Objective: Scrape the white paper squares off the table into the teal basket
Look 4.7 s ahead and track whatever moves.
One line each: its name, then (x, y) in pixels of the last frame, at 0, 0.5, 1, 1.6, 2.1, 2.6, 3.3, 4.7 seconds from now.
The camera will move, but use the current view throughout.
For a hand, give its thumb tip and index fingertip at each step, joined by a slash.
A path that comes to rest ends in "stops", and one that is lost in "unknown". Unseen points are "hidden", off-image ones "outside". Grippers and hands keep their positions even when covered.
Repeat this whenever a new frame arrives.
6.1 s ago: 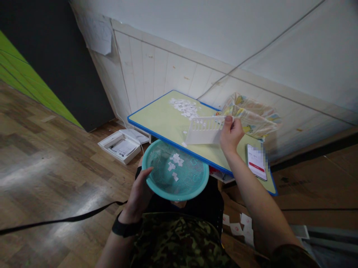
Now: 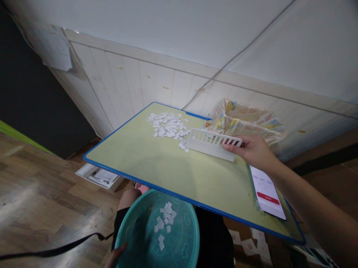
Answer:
teal plastic basket: hidden hidden hidden (153, 249) (151, 257) (152, 257) (156, 259) outside
white slotted plastic scraper: (213, 144) (216, 148) (216, 156) (211, 168) (208, 159) (208, 164) (204, 169) (205, 167)
white paper square: (187, 150) (185, 154) (182, 163) (178, 171) (177, 172) (177, 172) (172, 178) (173, 177)
right hand: (223, 147)/(223, 147) (227, 151)/(226, 150) (228, 159)/(227, 158) (227, 171)/(228, 165) (229, 155)/(226, 153) (227, 158)/(224, 155) (222, 163)/(219, 158) (228, 165)/(223, 155)

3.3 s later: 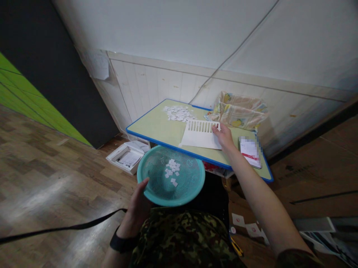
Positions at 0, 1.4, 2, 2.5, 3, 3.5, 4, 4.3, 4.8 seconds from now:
white slotted plastic scraper: (201, 134) (202, 131) (199, 135) (201, 135) (208, 124) (207, 122) (202, 120) (199, 123) (195, 127)
white paper square: hidden hidden hidden hidden (188, 126) (187, 128) (181, 130) (179, 131) (176, 137)
left hand: (151, 178)/(157, 172) (150, 179)/(156, 173) (151, 179)/(155, 176) (151, 178)/(156, 175) (151, 180)/(154, 176) (151, 179)/(155, 172) (150, 180)/(155, 172) (148, 180)/(152, 175) (146, 180)/(151, 177)
right hand: (212, 126)/(212, 128) (215, 125)/(214, 124) (211, 128)/(211, 127) (212, 128)/(212, 127) (219, 122)/(221, 122) (217, 119)/(218, 119) (213, 117)/(213, 116) (210, 118)/(211, 117) (206, 121)/(207, 119)

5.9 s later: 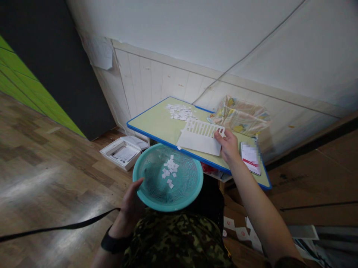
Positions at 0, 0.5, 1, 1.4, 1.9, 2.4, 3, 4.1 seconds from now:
white slotted plastic scraper: (201, 137) (203, 138) (205, 130) (198, 134) (200, 143) (201, 142) (201, 141) (190, 176)
right hand: (214, 133)/(216, 131) (215, 134)/(217, 134) (215, 131)/(217, 132) (207, 133)/(209, 133) (211, 142)/(213, 142) (213, 141)/(215, 141) (213, 140)/(215, 140) (177, 146)/(177, 146)

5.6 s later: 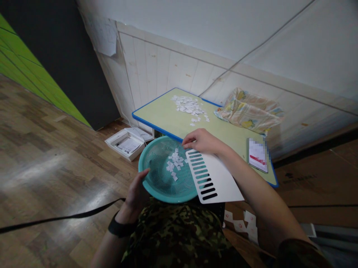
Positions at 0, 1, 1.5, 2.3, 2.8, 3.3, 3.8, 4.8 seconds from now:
white slotted plastic scraper: (213, 176) (212, 109) (211, 111) (212, 115) (211, 115) (207, 118) (206, 120) (214, 125)
white paper square: (192, 124) (192, 124) (192, 124) (192, 124) (189, 124) (184, 126) (182, 130) (189, 136)
right hand: (184, 147)/(182, 148) (226, 94)/(227, 103) (228, 97)/(228, 107) (232, 101)/(232, 111) (230, 103)/(229, 112) (225, 103)/(224, 113) (226, 106)/(223, 116) (233, 111)/(232, 121)

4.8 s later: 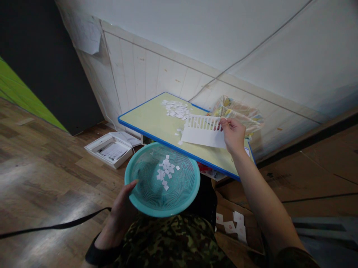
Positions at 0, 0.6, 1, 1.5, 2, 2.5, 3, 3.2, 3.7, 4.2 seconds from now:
white slotted plastic scraper: (204, 131) (202, 132) (198, 133) (197, 140) (204, 131) (199, 137) (200, 147) (201, 133) (196, 130) (197, 130)
right hand: (222, 119)/(221, 128) (223, 122)/(221, 129) (213, 125)/(214, 128) (218, 132)/(218, 134) (220, 129)/(220, 131) (216, 133)/(216, 135) (218, 146)/(220, 147) (217, 135)/(218, 137) (211, 129)/(211, 132) (213, 128)/(213, 131)

